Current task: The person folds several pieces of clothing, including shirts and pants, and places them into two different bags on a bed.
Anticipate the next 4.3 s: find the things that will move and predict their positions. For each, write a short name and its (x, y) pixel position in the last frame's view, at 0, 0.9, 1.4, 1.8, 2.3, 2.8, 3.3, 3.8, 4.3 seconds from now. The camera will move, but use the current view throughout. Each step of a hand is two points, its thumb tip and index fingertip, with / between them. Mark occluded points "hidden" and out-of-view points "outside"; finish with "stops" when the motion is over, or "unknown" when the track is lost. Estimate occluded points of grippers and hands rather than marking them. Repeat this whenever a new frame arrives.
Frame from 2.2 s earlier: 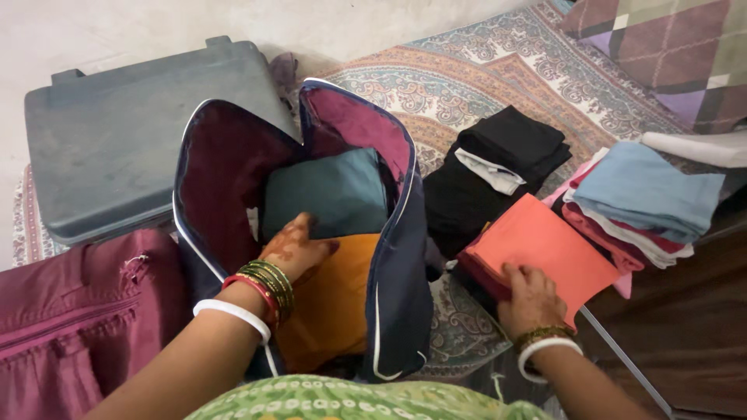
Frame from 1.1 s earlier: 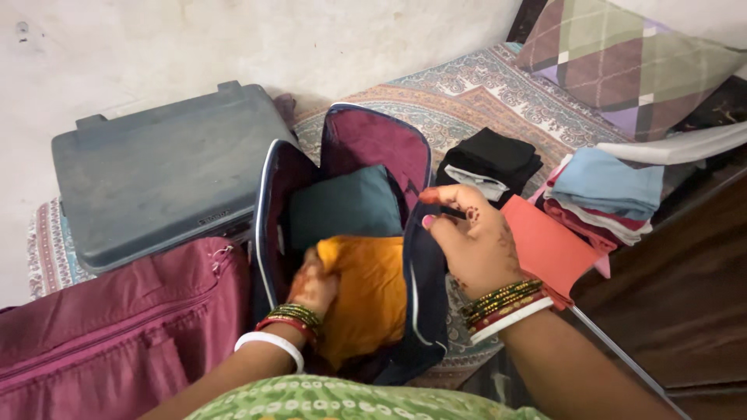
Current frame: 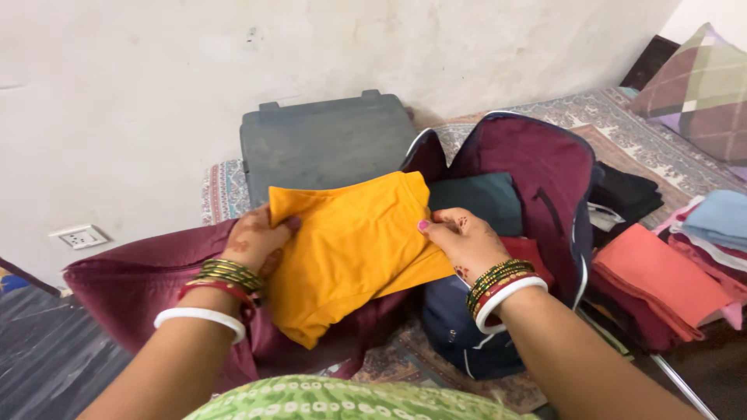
mustard yellow leggings: (350, 247) (357, 236) (274, 243) (253, 251) (252, 271) (282, 274) (305, 288) (329, 281) (331, 282)
left hand: (292, 228)/(291, 220) (365, 203)/(366, 220) (100, 183)/(110, 179) (38, 208)/(41, 209) (45, 248)/(45, 253) (140, 188)/(124, 173) (390, 188)/(382, 185) (419, 182)/(421, 180) (431, 188)/(428, 179)
right hand: (426, 222)/(428, 215) (368, 250)/(369, 235) (367, 251)/(372, 224) (303, 325)/(299, 288) (431, 205)/(435, 202) (431, 222)/(442, 198) (439, 215)/(453, 202) (439, 200)/(439, 193) (441, 213)/(453, 191)

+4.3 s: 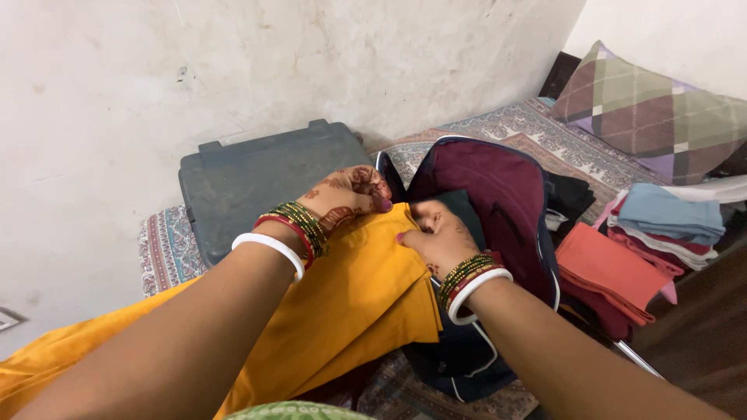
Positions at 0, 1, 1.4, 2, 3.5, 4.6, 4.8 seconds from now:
mustard yellow leggings: (298, 321) (207, 330) (198, 339) (182, 334) (216, 330) (278, 305) (277, 304)
left hand: (388, 209)/(384, 200) (358, 236)/(348, 200) (354, 263)/(324, 221) (294, 261)/(258, 215) outside (171, 283)/(129, 276) (136, 270)/(129, 275)
right hand: (401, 232)/(410, 209) (389, 237)/(391, 230) (377, 241)/(397, 227) (374, 221)/(369, 210) (376, 235)/(384, 229) (391, 219)/(384, 232) (383, 236)/(385, 236)

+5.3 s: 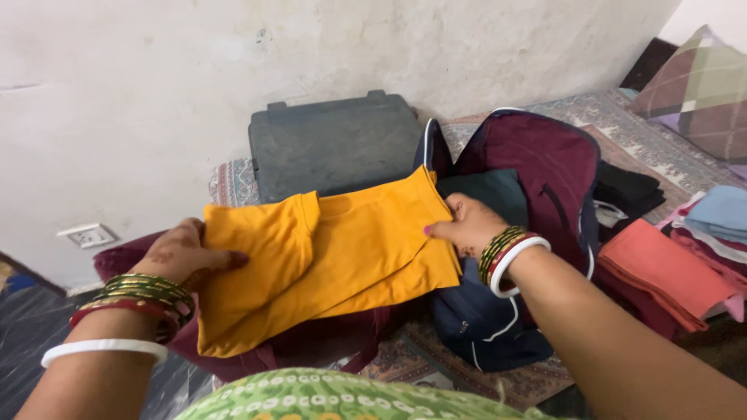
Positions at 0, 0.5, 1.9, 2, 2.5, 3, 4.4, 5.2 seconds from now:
mustard yellow leggings: (327, 254) (525, 230) (698, 266) (684, 269) (697, 264) (708, 265) (727, 285) (740, 287)
left hand: (246, 253)/(215, 234) (521, 146)/(514, 145) (700, 229)/(692, 208) (689, 226)/(686, 213) (668, 223)/(679, 229) (673, 229)/(680, 210) (663, 189)/(667, 166) (567, 171)/(567, 175)
right hand: (425, 225)/(434, 215) (553, 204)/(534, 172) (730, 257)/(693, 208) (726, 260)/(691, 214) (705, 238)/(745, 144) (661, 258)/(668, 202) (706, 280)/(681, 270) outside/(740, 265)

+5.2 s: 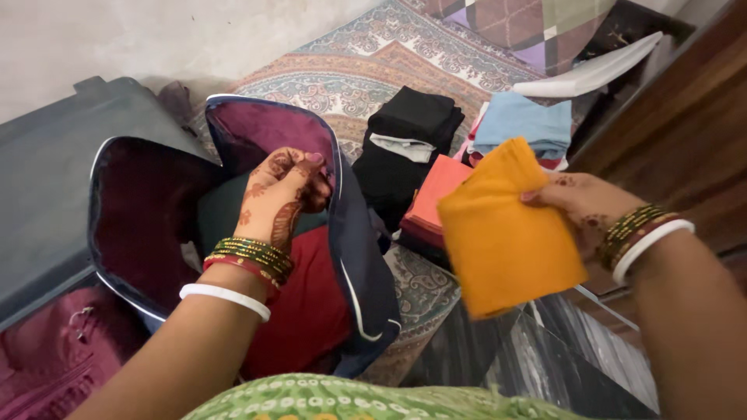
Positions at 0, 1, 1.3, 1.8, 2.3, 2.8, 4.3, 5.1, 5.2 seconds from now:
mustard yellow leggings: (510, 231) (476, 183) (476, 187) (478, 194) stops
teal folded garment: (233, 210) (233, 210) (233, 210) (271, 200) (267, 204) (272, 200) (81, 388) (197, 322) (220, 268)
left hand: (312, 161)/(316, 165) (293, 171)/(300, 179) (295, 194)/(297, 195) (242, 208)/(214, 216) (228, 215)/(200, 228) (229, 193)/(216, 215) (193, 202)/(187, 172) (76, 178)/(73, 179) (79, 209)/(101, 209)
right hand: (528, 197)/(514, 197) (466, 215)/(462, 201) (450, 228)/(454, 207) (409, 192)/(415, 178) (396, 190)/(391, 183) (387, 193)/(381, 184) (285, 216)/(316, 143) (282, 255)/(275, 200) (289, 223)/(286, 179)

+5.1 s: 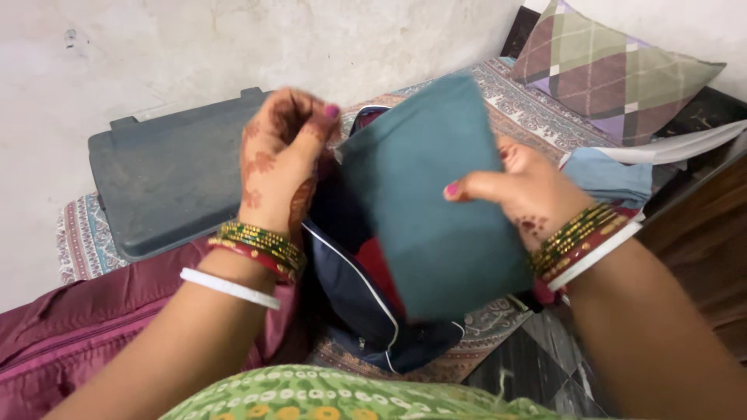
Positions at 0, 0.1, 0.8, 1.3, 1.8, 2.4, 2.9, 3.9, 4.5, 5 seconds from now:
teal folded garment: (434, 201) (462, 168) (459, 212) (559, 243) (535, 194) (546, 224) (551, 226) stops
red garment: (378, 271) (378, 271) (378, 271) (378, 271) (378, 271) (378, 271) (350, 290) (395, 277) (401, 286) (403, 286)
navy bag with maroon lining: (362, 268) (362, 268) (362, 268) (362, 268) (362, 268) (362, 268) (362, 268) (401, 220) (386, 229) (386, 230)
left hand: (337, 116)/(329, 118) (345, 132)/(340, 140) (382, 129)/(446, 141) (412, 145)/(418, 139) (403, 156)/(416, 158) (362, 181)/(372, 179) (349, 267)/(320, 255) (370, 264)/(355, 240) (396, 265)/(407, 241) (388, 266)/(425, 245)
right hand: (450, 196)/(440, 163) (461, 173)/(455, 149) (494, 171)/(482, 179) (584, 219)/(559, 203) (566, 213)/(558, 193) (504, 254)/(519, 220) (503, 196)/(521, 173) (480, 259)/(482, 231) (469, 265)/(475, 235) (455, 266)/(461, 233)

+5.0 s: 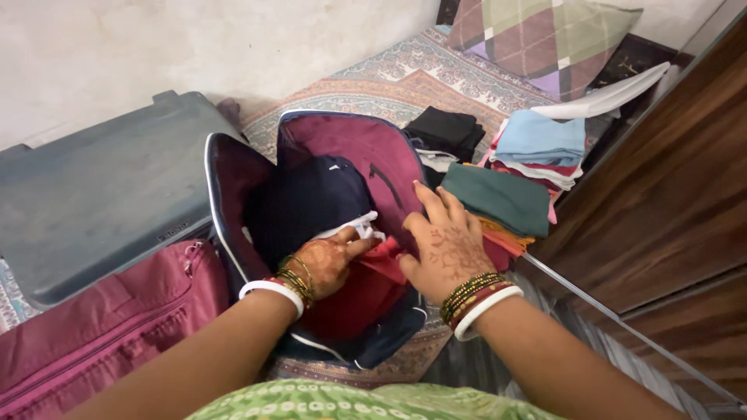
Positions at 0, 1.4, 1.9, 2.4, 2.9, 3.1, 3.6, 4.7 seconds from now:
red garment: (356, 289) (193, 332) (48, 367) (29, 398) outside outside outside outside
navy bag with maroon lining: (327, 236) (279, 278) stops
left hand: (341, 268)/(375, 239) (170, 265)/(180, 222) outside/(4, 371) (66, 413)/(90, 344) (173, 403)/(117, 311) (98, 364)/(83, 308) outside outside
right hand: (404, 262)/(405, 226) (313, 111)/(306, 119) (231, 329)/(199, 331) (204, 362)/(213, 300) (160, 308)/(170, 300) (121, 287)/(113, 279) (221, 320)/(243, 256) (244, 284)/(251, 254)

